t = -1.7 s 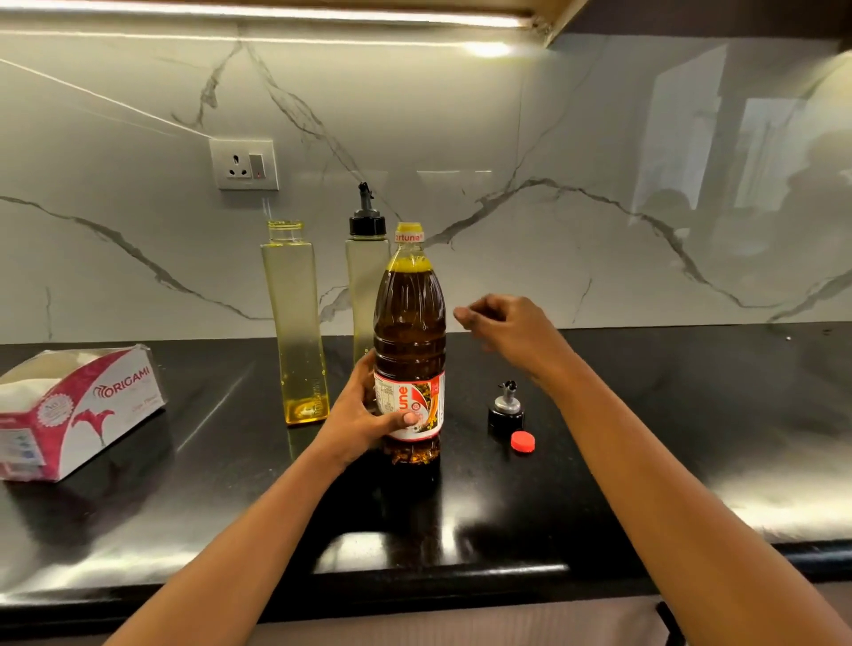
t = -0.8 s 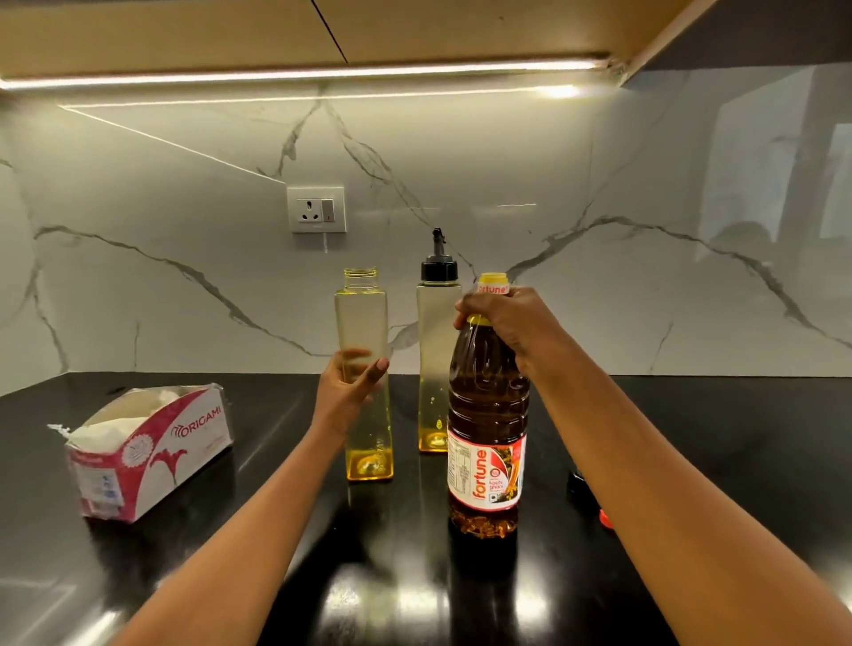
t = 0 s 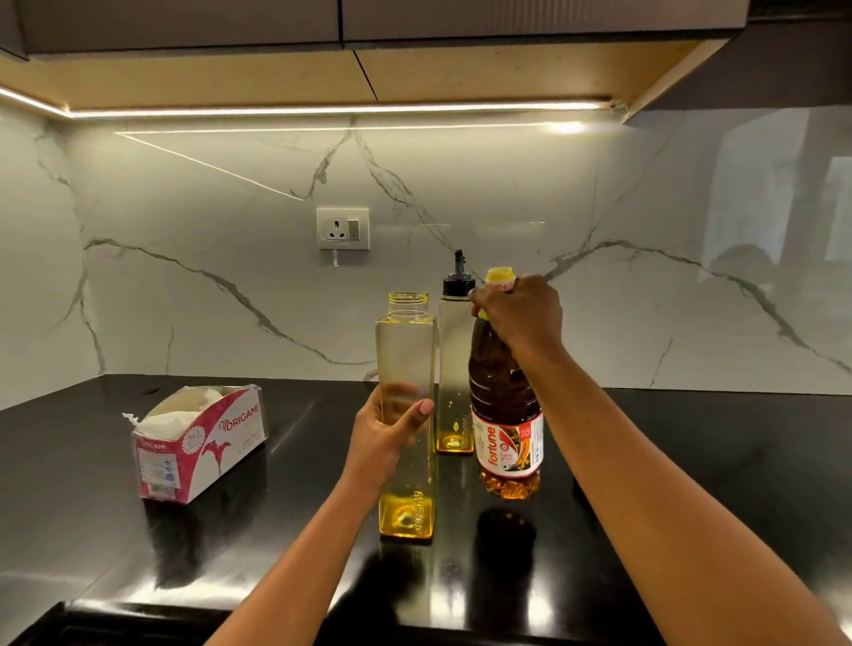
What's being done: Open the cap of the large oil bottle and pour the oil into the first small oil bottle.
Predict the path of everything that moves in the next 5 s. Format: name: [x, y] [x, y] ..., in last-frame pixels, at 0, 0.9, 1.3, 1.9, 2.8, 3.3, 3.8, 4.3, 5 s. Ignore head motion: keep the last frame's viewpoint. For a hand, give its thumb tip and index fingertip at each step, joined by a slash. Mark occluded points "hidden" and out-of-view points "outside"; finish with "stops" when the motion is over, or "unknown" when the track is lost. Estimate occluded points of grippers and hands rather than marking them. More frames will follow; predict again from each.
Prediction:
large Fortune oil bottle: [505, 389] [532, 306] [532, 296] [531, 289] [532, 286] [534, 282] [531, 277] [529, 276] [525, 272]
left hand: [432, 409]/[417, 391] [430, 407]/[417, 390] [431, 407]/[418, 390] [430, 407]/[417, 389] [414, 398]/[418, 391] stops
right hand: [476, 285]/[485, 305] [426, 276]/[450, 284] [426, 278]/[448, 278] [427, 277]/[448, 282] [424, 274]/[447, 278] [426, 274]/[449, 275] [423, 274]/[445, 272] stops

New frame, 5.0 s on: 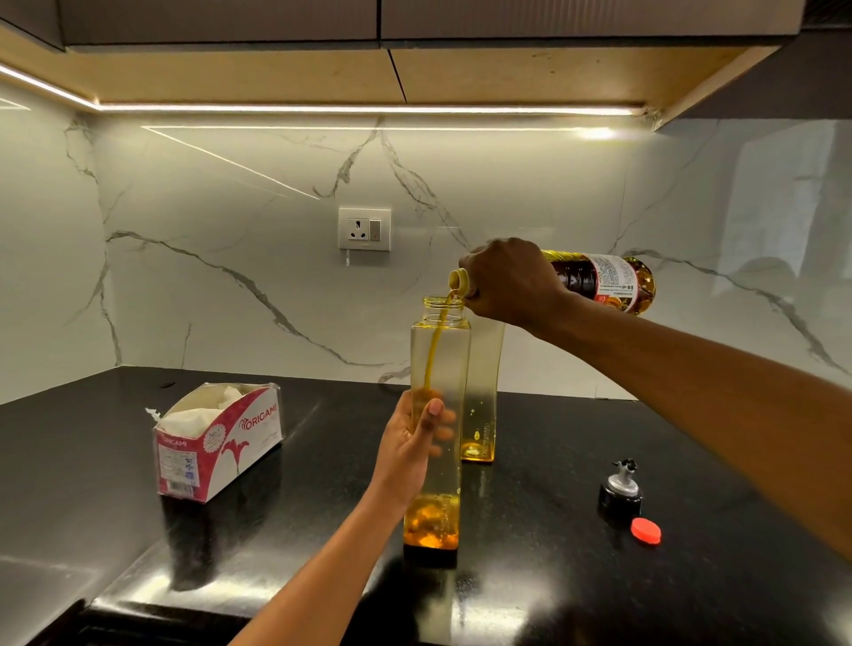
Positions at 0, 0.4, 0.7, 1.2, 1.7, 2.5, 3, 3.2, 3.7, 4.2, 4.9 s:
large Fortune oil bottle: [562, 280] [559, 278] [557, 278] [557, 275] [557, 272] [556, 269] [551, 267] [551, 268] [550, 262] stops

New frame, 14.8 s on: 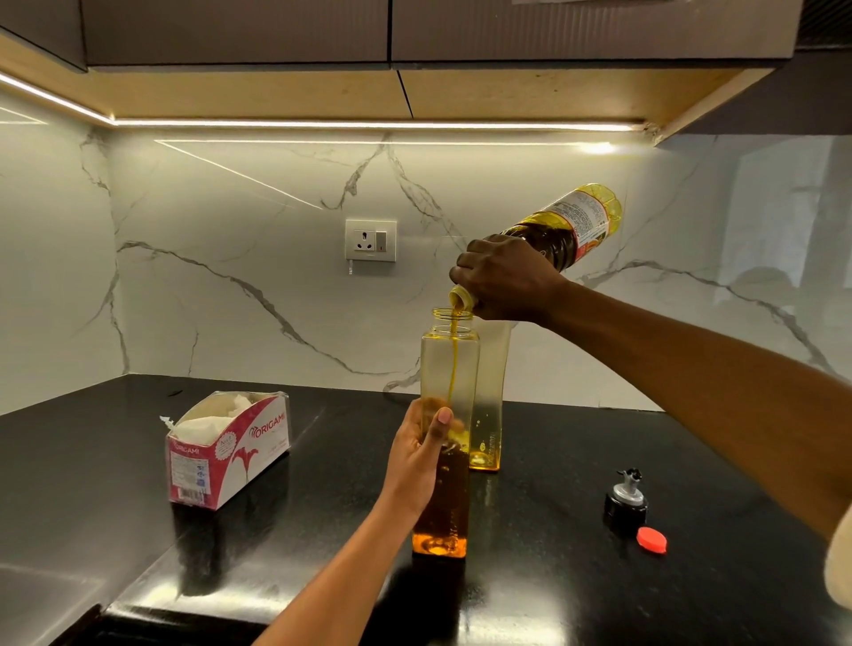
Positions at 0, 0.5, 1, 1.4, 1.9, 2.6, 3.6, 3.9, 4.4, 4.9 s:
large Fortune oil bottle: [541, 246] [542, 246] [539, 245] [540, 245] [538, 244] [536, 244] [539, 248] [544, 265] [548, 273] [547, 308]
right hand: [451, 296]/[466, 278] [449, 294]/[463, 276] [448, 295]/[461, 275] [448, 293]/[458, 274] [448, 292]/[462, 274] [448, 293]/[461, 275] [447, 294]/[461, 276] [456, 291]/[467, 284] [455, 290]/[466, 286] [455, 303]/[476, 297]

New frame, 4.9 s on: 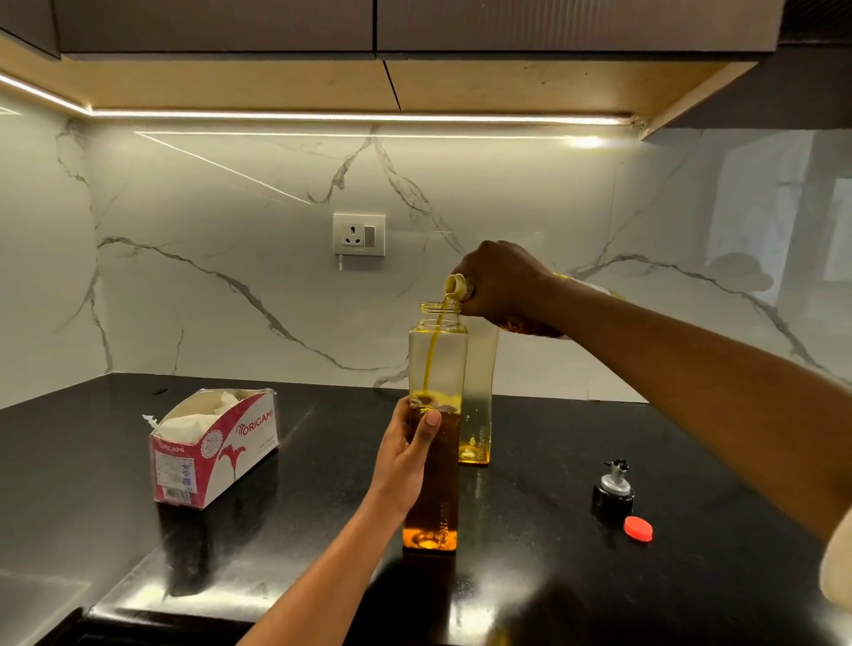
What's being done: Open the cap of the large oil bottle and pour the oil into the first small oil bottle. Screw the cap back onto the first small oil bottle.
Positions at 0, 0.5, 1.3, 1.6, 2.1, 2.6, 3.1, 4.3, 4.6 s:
large Fortune oil bottle: [535, 301] [537, 330] [548, 345] [540, 340] [554, 343] [554, 378] [551, 388] stops
tall square clear oil dispenser bottle: [434, 430] [433, 429] [434, 429] [435, 429] [435, 425] [446, 416] [450, 410] stops
left hand: [445, 416]/[439, 405] [444, 416]/[438, 402] [443, 417]/[437, 403] [444, 417]/[438, 404] [444, 413]/[438, 404] [455, 405]/[447, 397] [460, 402]/[450, 394] [479, 429]/[449, 403] [481, 433]/[449, 403]
right hand: [443, 297]/[464, 291] [451, 303]/[468, 296] [463, 305]/[488, 306] [454, 308]/[473, 306] [494, 272]/[513, 281] [526, 298]/[526, 306] [531, 311]/[531, 321] [596, 477]/[615, 438] [609, 497]/[611, 466]

